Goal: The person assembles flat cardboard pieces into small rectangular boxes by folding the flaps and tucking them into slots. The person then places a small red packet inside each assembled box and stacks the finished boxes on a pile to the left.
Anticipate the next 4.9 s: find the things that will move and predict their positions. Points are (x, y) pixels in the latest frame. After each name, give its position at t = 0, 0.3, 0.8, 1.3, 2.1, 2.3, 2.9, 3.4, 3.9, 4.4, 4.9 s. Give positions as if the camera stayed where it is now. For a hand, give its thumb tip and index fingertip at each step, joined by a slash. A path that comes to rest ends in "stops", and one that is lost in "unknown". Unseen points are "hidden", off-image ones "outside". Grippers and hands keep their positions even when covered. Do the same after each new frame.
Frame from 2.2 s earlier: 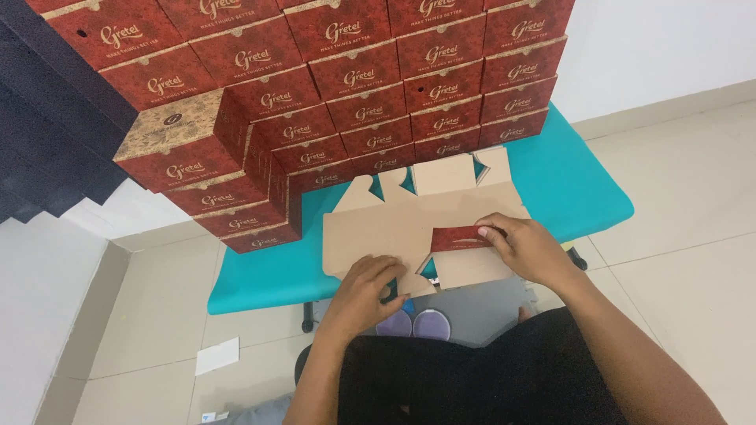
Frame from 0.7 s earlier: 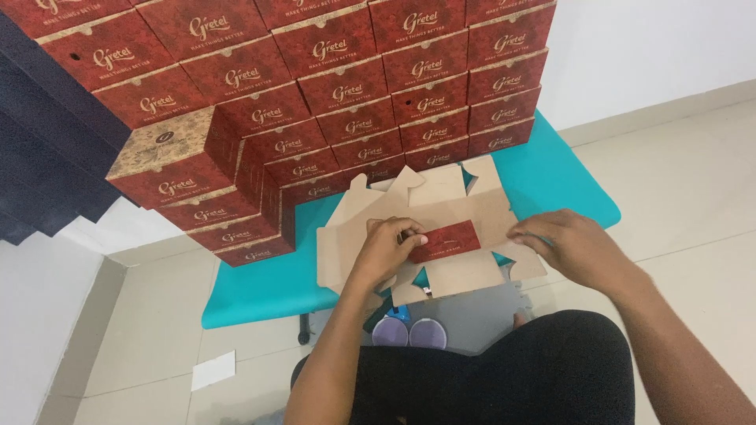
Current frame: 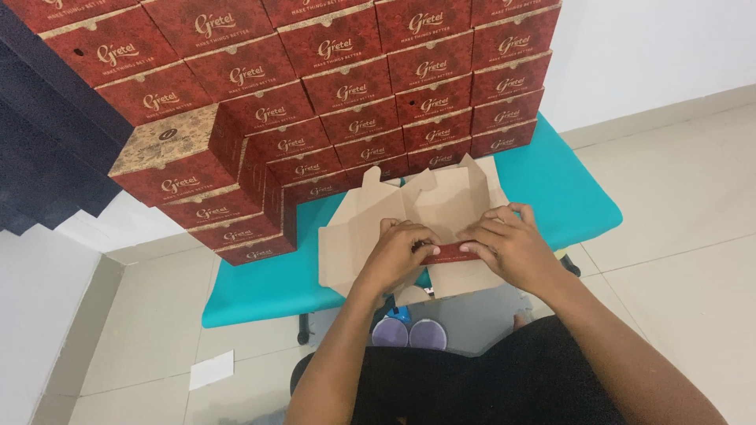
red and tan cardboard box: (442, 220) (460, 215) (465, 213) (458, 231) (461, 230) (460, 235) (455, 225) (456, 222) (458, 221) (452, 219) (450, 219)
left hand: (433, 250)/(438, 248) (439, 254)/(439, 257) (462, 289)/(435, 246) (455, 289)/(437, 252) (413, 260)/(421, 222) (401, 253)/(418, 215) (414, 258)/(420, 245) (437, 259)/(440, 247) (417, 240)/(421, 234) (409, 240)/(414, 234) (428, 245)/(434, 234)
right hand: (463, 243)/(465, 239) (461, 271)/(465, 274) (440, 254)/(450, 249) (499, 195)/(489, 169) (516, 245)/(511, 238) (479, 261)/(484, 257) (451, 248)/(446, 252) (456, 252)/(448, 251) (502, 243)/(495, 237) (475, 235)/(472, 235) (466, 248)/(464, 248)

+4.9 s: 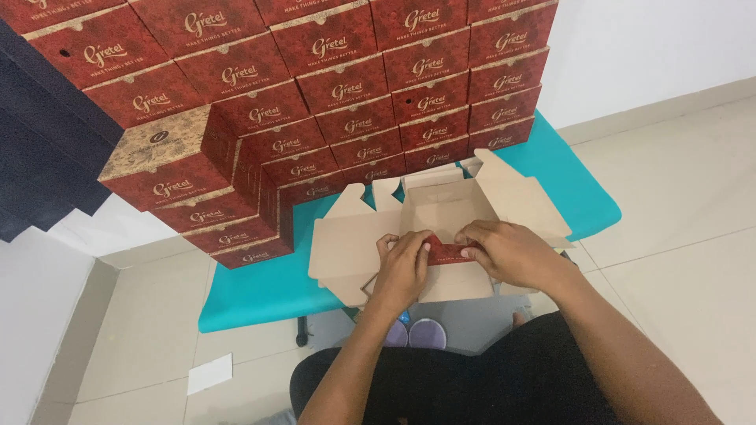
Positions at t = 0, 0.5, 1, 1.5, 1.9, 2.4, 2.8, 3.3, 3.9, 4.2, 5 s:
red and tan cardboard box: (449, 218) (450, 218) (455, 220) (449, 217) (451, 214) (450, 218) (432, 234) (423, 234) (424, 232) (425, 229) (418, 226)
left hand: (427, 245)/(433, 234) (429, 243)/(432, 239) (448, 251)/(446, 248) (451, 247)/(447, 247) (450, 250)/(447, 249) (446, 255)/(445, 252) (365, 217)/(344, 201) (350, 191)/(341, 185) (382, 245)/(375, 218) (380, 254)/(385, 230) (392, 254)/(397, 238)
right hand: (465, 247)/(463, 247) (469, 243)/(453, 232) (476, 246)/(472, 241) (470, 244)/(461, 236) (469, 254)/(440, 232) (474, 252)/(463, 247) (476, 237)/(471, 239) (467, 160)/(480, 147) (465, 212)/(457, 180) (468, 228)/(455, 197) (457, 237)/(446, 230)

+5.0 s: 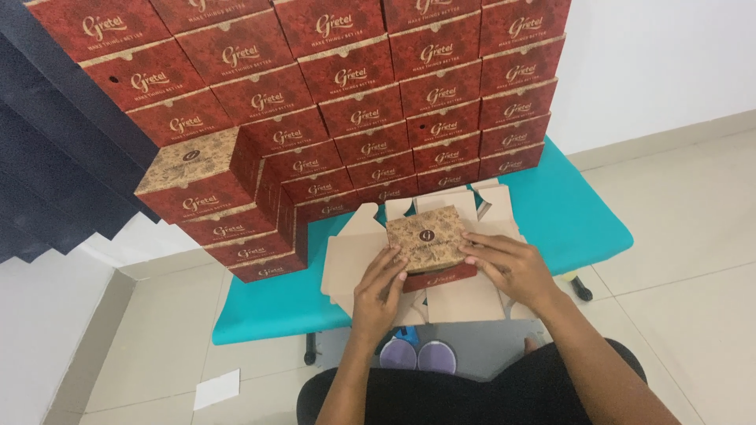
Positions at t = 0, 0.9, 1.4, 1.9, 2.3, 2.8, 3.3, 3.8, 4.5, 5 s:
red and tan cardboard box: (430, 246) (196, 154) (175, 139) (166, 137) stops
red and tan cardboard box: (348, 260) (348, 260) (348, 260) (348, 260) (430, 258) (434, 250) (442, 239) (447, 244) (443, 231) (446, 230)
left hand: (404, 272)/(409, 257) (141, 182)/(113, 156) (126, 151)/(108, 133) (210, 215)/(164, 194) (411, 327)/(411, 308) (416, 271)/(416, 269) (440, 262)/(446, 261) (432, 260)/(435, 259) (439, 257)/(448, 253) (445, 257)/(453, 252)
right hand: (468, 257)/(457, 250) (254, 164)/(256, 126) (213, 126)/(206, 101) (319, 155)/(315, 135) (473, 326)/(457, 303) (460, 257)/(453, 264) (459, 259)/(452, 264) (534, 278)/(516, 271) (476, 243)/(468, 239) (478, 244)/(471, 243)

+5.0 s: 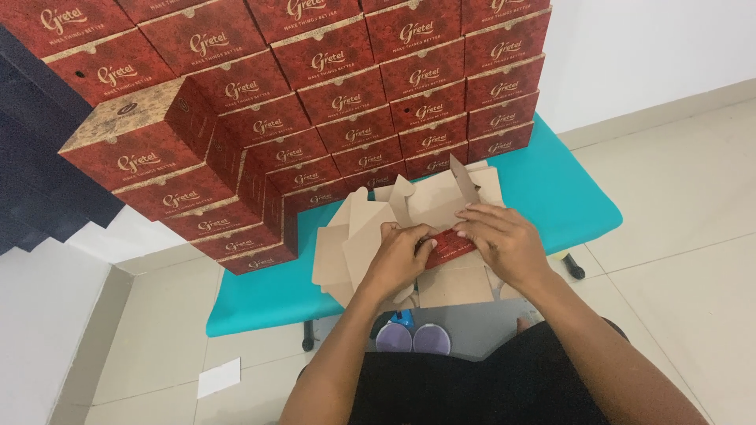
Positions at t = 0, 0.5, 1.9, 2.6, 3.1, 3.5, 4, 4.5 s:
red and tan cardboard box: (432, 216) (438, 221) (435, 215) (452, 235) (444, 232) (446, 228) (446, 227) (449, 223)
left hand: (432, 243)/(440, 238) (433, 255)/(441, 252) (447, 273)/(456, 245) (403, 286)/(414, 282) (417, 262)/(415, 259) (431, 257)/(426, 246) (427, 253)/(427, 240) (442, 254)/(449, 245)
right hand: (463, 229)/(456, 229) (464, 251)/(462, 252) (424, 211)/(407, 202) (477, 300)/(472, 266) (458, 256)/(457, 253) (456, 255)/(455, 256) (488, 240)/(480, 240) (474, 236)/(472, 237)

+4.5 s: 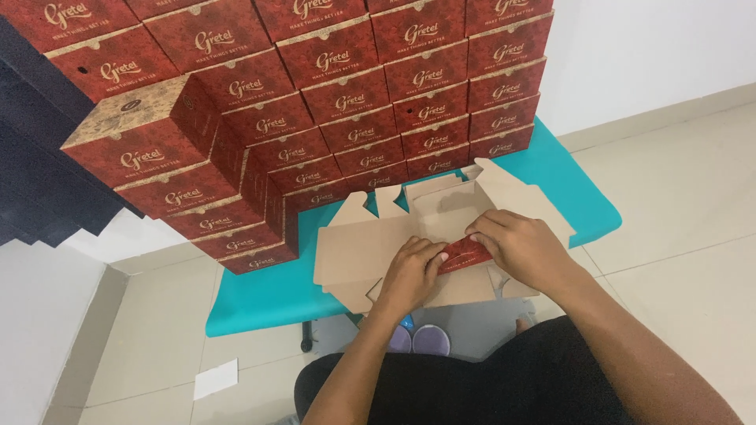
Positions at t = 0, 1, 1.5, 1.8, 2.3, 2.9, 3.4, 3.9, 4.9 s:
red and tan cardboard box: (454, 222) (449, 232) (430, 248) (428, 248) (430, 246) (439, 251) (439, 250) (436, 248) (435, 236)
left hand: (445, 254)/(452, 245) (452, 265)/(446, 247) (396, 223)/(385, 207) (393, 229)/(370, 215) (367, 191)/(355, 181) (393, 262)/(388, 223) (397, 257)/(390, 225) (392, 262)/(393, 231) (421, 259)/(385, 219)
right hand: (477, 236)/(474, 237) (471, 264)/(454, 252) (487, 253)/(461, 250) (488, 252)/(457, 250) (485, 182)/(500, 146) (476, 234)/(474, 203) (472, 243)/(470, 213) (473, 248)/(472, 214) (477, 215)/(475, 196)

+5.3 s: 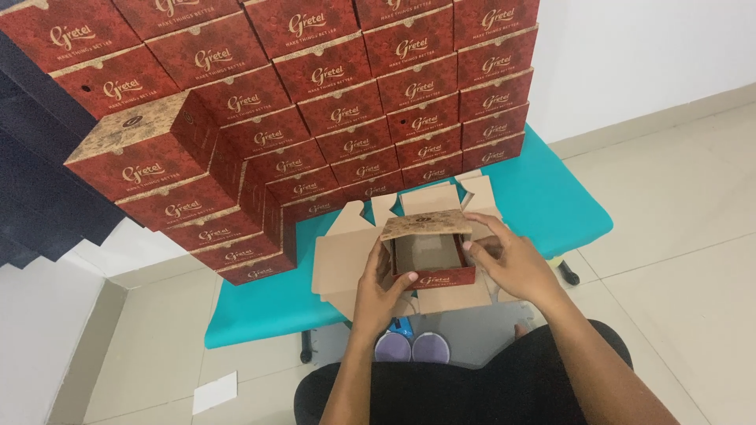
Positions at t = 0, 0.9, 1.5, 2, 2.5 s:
red and tan cardboard box: (430, 248) (430, 245) (428, 244) (405, 220) (403, 221)
left hand: (422, 270)/(386, 232) (407, 270)/(406, 254) (406, 279)/(408, 261) (381, 217)/(358, 198) (384, 225)/(363, 211)
right hand: (470, 246)/(465, 216) (461, 259)/(453, 243) (463, 269)/(451, 250) (422, 203)/(439, 175) (427, 215)/(430, 192)

